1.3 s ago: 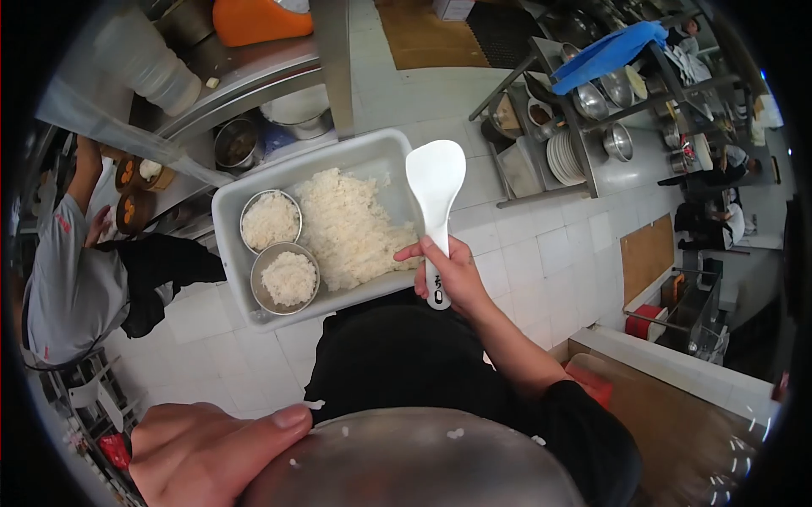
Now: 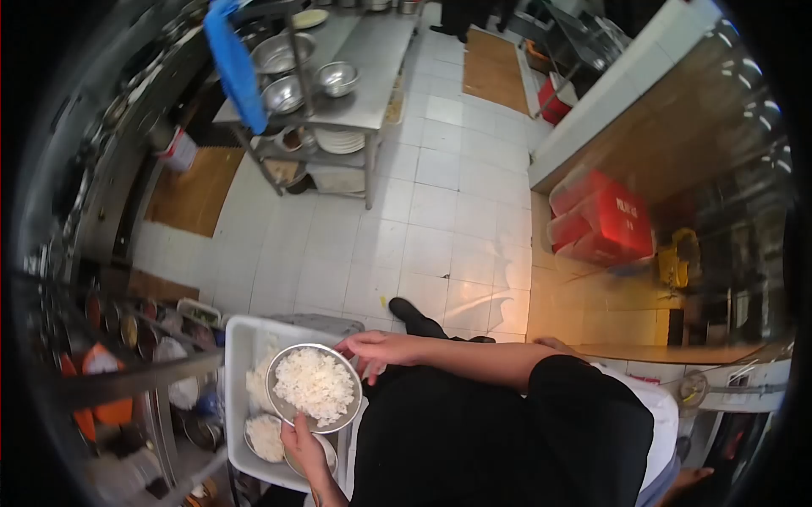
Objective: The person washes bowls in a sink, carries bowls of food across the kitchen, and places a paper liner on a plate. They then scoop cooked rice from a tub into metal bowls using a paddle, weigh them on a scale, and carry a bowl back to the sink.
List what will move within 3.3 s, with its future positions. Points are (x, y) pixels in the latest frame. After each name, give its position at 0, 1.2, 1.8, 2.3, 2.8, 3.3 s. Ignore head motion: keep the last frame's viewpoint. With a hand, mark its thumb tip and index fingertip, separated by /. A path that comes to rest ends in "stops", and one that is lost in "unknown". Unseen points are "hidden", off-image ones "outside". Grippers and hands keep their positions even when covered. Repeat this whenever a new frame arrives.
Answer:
metal bowl of rice: (313, 387) (494, 61) (514, 26) (537, 18) (552, 13) (601, 15)
left hand: (299, 411)/(297, 397) (508, 67)/(511, 66) (524, 18)/(524, 17) (540, 6)/(543, 6) (554, 4)/(556, 4) (562, 1)/(563, 1)
right hand: (346, 348)/(338, 355) (503, 67)/(505, 70) (523, 29)/(523, 31) (539, 18)/(544, 26) (554, 14)/(553, 17) (598, 15)/(600, 18)

